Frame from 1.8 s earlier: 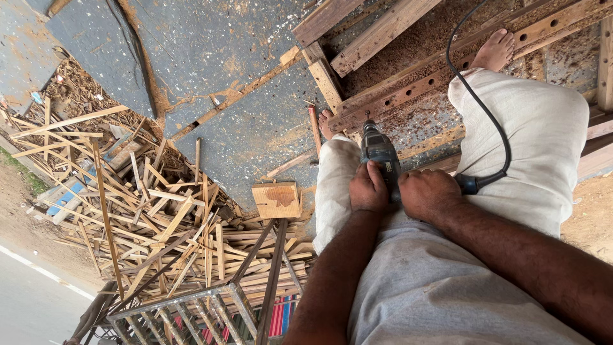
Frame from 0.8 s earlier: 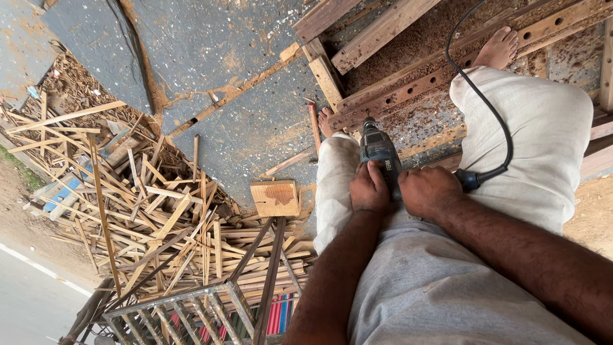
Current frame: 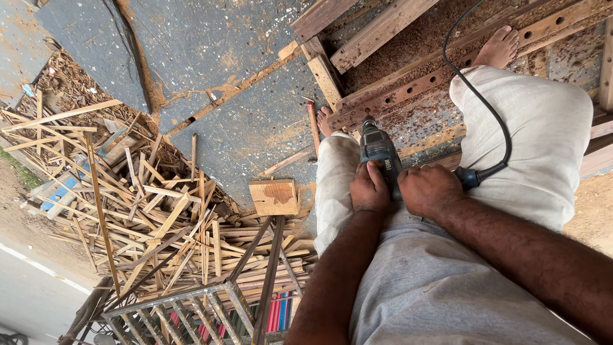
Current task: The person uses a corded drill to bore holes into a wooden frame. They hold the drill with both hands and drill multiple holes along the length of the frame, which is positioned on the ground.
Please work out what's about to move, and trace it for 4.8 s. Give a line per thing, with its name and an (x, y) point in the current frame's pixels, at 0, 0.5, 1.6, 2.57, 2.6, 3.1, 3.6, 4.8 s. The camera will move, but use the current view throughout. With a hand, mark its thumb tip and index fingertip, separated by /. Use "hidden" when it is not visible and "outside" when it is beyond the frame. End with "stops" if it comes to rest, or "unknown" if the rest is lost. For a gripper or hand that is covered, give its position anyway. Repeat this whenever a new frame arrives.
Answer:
dark corded electric drill: (381, 158) (382, 156) (381, 156) (380, 158) (379, 152) (386, 148) (389, 141) (393, 144)
left hand: (370, 160)/(380, 163) (371, 160)/(380, 162) (369, 160)/(377, 162) (370, 159)/(377, 162) (370, 159)/(377, 162) (374, 152)/(386, 160) (377, 148)/(380, 152) (365, 151)/(375, 161)
right hand: (412, 188)/(416, 181) (411, 186)/(416, 181) (411, 183)/(416, 179) (412, 183)/(415, 177) (412, 182)/(415, 177) (421, 179)/(421, 169) (416, 181)/(420, 173) (421, 187)/(423, 174)

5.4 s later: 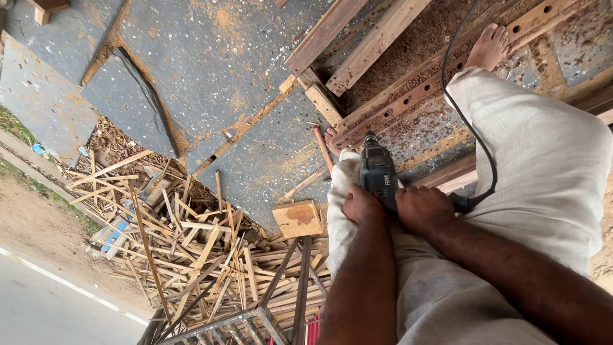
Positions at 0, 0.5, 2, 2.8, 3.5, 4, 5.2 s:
left hand: (352, 185)/(366, 187) (354, 186)/(366, 189) (354, 185)/(365, 189) (355, 188)/(365, 190) (353, 188)/(362, 191) (353, 187)/(364, 191) (376, 178)/(383, 181)
right hand: (407, 207)/(410, 200) (408, 209)/(410, 198) (407, 206)/(411, 200) (409, 208)/(412, 199) (407, 209)/(409, 203) (403, 204)/(405, 197) (416, 217)/(418, 207)

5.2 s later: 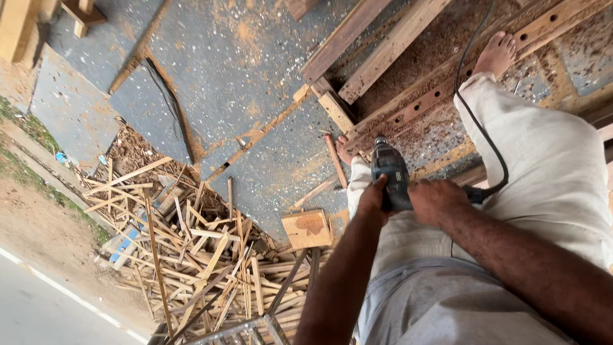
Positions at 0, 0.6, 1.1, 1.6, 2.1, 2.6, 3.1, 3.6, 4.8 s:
dark corded electric drill: (391, 174) (377, 180) (300, 184) (306, 151) (302, 166) (315, 163) (363, 116) (458, 31) outside
left hand: (384, 175)/(392, 179) (362, 182)/(373, 183) (280, 191)/(291, 186) (284, 160)/(298, 153) (284, 171)/(302, 165) (324, 170)/(310, 161) (367, 142)/(343, 125) (443, 141)/(400, 75) outside
right hand: (422, 208)/(424, 200) (430, 217)/(426, 172) outside (536, 170)/(529, 153) (506, 187)/(507, 179) (544, 177)/(540, 175) (537, 108)/(525, 99) (467, 4)/(426, 15) (551, 76)/outside

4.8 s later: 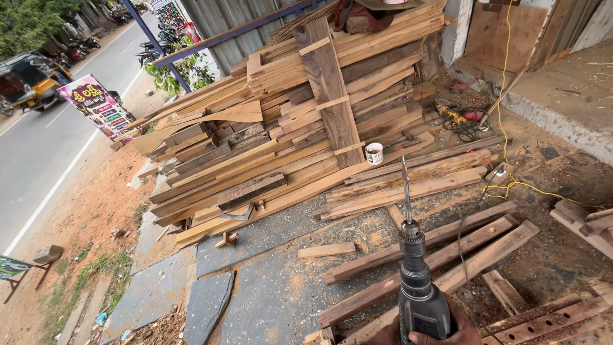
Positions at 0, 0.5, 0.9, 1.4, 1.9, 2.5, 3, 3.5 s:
dark corded electric drill: (421, 302) (440, 297) (445, 292) (447, 300) (443, 306) (430, 317) (436, 329) outside
left hand: (423, 338)/(431, 307) (412, 295)/(428, 274) (429, 233)/(452, 228) (448, 257)/(468, 238) (465, 258)/(446, 255) (432, 293)/(434, 282) (449, 295)/(446, 298) outside/(441, 319)
right hand: (413, 325)/(435, 292) (430, 316)/(457, 286) (436, 320)/(463, 290) (435, 320)/(463, 291) (430, 334)/(459, 301) outside/(450, 303) (410, 308)/(422, 292) (395, 332)/(404, 312)

